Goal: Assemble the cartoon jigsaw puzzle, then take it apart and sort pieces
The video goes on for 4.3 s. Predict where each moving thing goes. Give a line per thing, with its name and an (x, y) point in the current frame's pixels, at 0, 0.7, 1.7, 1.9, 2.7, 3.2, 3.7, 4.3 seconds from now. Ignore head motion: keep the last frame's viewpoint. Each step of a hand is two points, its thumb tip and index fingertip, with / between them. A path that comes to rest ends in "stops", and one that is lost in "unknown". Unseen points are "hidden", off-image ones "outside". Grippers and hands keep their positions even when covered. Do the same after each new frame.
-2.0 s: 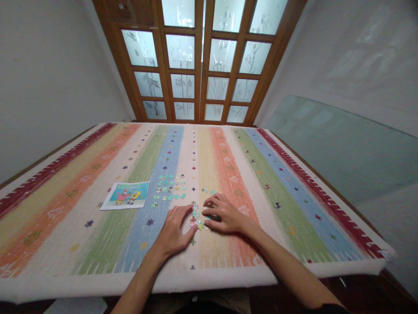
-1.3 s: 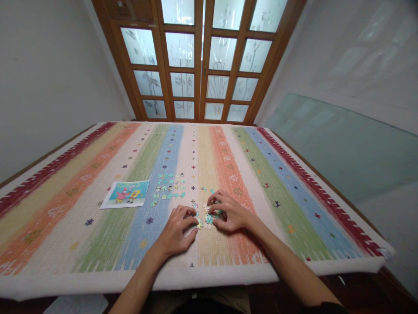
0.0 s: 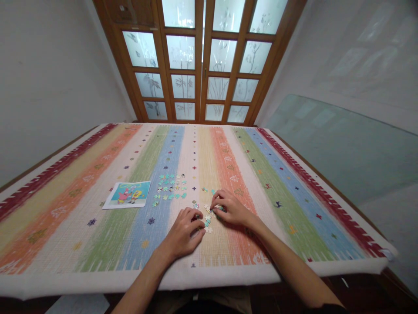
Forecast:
light green jigsaw piece: hidden hidden hidden hidden hidden (215, 214) (157, 192) hidden
left hand: (203, 229)/(205, 231) (206, 230)/(208, 233) (207, 210)/(208, 212) (206, 208)/(206, 212) (218, 220)/(219, 222) (216, 219)/(218, 221) (160, 192)/(157, 191) (165, 203)/(164, 204)
right hand: (215, 210)/(212, 212) (218, 219)/(213, 216) (215, 213)/(217, 216) (212, 216)/(218, 217) (228, 210)/(223, 209) (231, 210)/(228, 209) (227, 221)/(226, 219) (227, 225)/(225, 223)

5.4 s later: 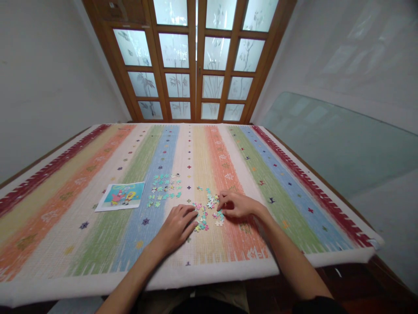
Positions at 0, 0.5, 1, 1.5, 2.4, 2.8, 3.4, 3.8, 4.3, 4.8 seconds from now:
turquoise jigsaw piece: hidden hidden hidden hidden hidden hidden (211, 203) (211, 204) (205, 209) hidden
left hand: (196, 222)/(200, 216) (209, 217)/(212, 215) (209, 213)/(215, 207) (208, 215)/(212, 214) (212, 218)/(215, 218) (212, 219)/(215, 218) (208, 214)/(214, 210) (209, 212)/(211, 206) (204, 212)/(204, 209) (166, 204)/(164, 202)
right hand: (224, 212)/(218, 213) (221, 205)/(214, 202) (217, 207)/(215, 204) (218, 207)/(213, 203) (217, 199)/(212, 199) (214, 198)/(209, 198) (216, 200)/(213, 200) (213, 205)/(213, 204) (206, 209)/(209, 208) (219, 189)/(221, 192)

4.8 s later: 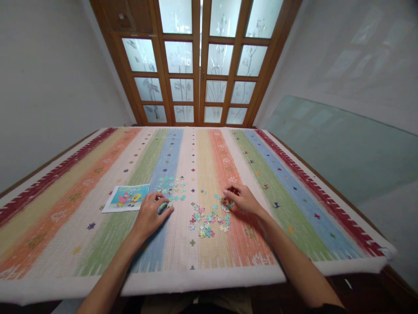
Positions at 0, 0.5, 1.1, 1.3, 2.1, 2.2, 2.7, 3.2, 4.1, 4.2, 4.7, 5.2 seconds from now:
pale cream jigsaw piece: hidden hidden hidden hidden (225, 208) (226, 208) (229, 207) (216, 226) hidden hidden hidden hidden
left hand: (171, 207)/(169, 204) (170, 208)/(169, 206) (190, 215)/(192, 210) (197, 219)/(199, 212) (197, 218)/(203, 213) (197, 218)/(203, 213) (199, 217)/(204, 211) (216, 228)/(215, 225) (176, 212)/(177, 210) (176, 212)/(177, 211) (189, 218)/(193, 214) (192, 220)/(194, 214)
right hand: (223, 193)/(225, 196) (232, 195)/(232, 196) (230, 200)/(228, 201) (227, 201)/(224, 201) (229, 212)/(227, 208) (230, 212)/(228, 208) (230, 208)/(230, 207) (215, 226)/(216, 221) (217, 204)/(220, 207) (217, 206)/(218, 209) (216, 208)/(213, 209) (213, 210)/(207, 211)

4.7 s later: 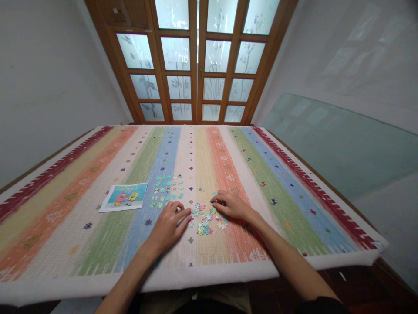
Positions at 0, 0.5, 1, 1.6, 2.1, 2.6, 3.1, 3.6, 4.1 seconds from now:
left hand: (187, 216)/(191, 212) (190, 217)/(192, 211) (192, 221)/(197, 216) (206, 224)/(212, 214) (201, 221)/(210, 207) (196, 230)/(209, 220) (198, 227)/(207, 219) (206, 222)/(207, 222) (207, 221)/(207, 223)
right hand: (214, 205)/(211, 206) (211, 208)/(205, 208) (220, 198)/(217, 200) (214, 206)/(214, 201) (224, 204)/(220, 197) (223, 214)/(215, 199) (224, 210)/(216, 200) stops

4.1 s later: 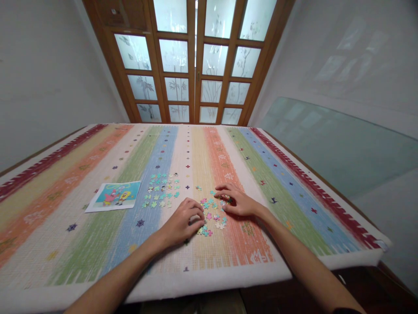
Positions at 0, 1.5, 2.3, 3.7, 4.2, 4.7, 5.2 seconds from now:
yellow and black jigsaw piece: hidden hidden hidden (220, 200) (220, 199) (228, 197) (231, 196)
left hand: (204, 221)/(204, 223) (183, 208)/(186, 208) (195, 223)/(197, 220) (201, 228)/(205, 209) (205, 233)/(207, 210) (203, 231)/(207, 211) (201, 227)/(207, 210)
right hand: (223, 208)/(215, 199) (224, 208)/(214, 197) (223, 208)/(215, 199) (224, 209)/(217, 202) (225, 205)/(220, 200) (231, 197)/(227, 199) (236, 195)/(232, 197)

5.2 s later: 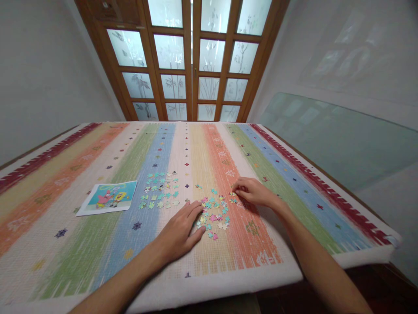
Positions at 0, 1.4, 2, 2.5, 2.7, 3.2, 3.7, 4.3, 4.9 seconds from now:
multicolored jigsaw piece: hidden hidden hidden hidden hidden hidden (203, 207) (138, 214) (139, 218)
left hand: (202, 228)/(208, 210) (196, 219)/(201, 213) (203, 227)/(210, 218) (205, 215)/(208, 210) (206, 211)/(208, 210) (203, 208)/(205, 208) (203, 208)/(204, 208) (140, 214)/(139, 214) (138, 216)/(137, 220)
right hand: (238, 192)/(234, 195) (221, 202)/(223, 203) (217, 208)/(209, 210) (219, 206)/(214, 208) (221, 204)/(214, 207) (222, 203)/(216, 206) (222, 203)/(217, 206) stops

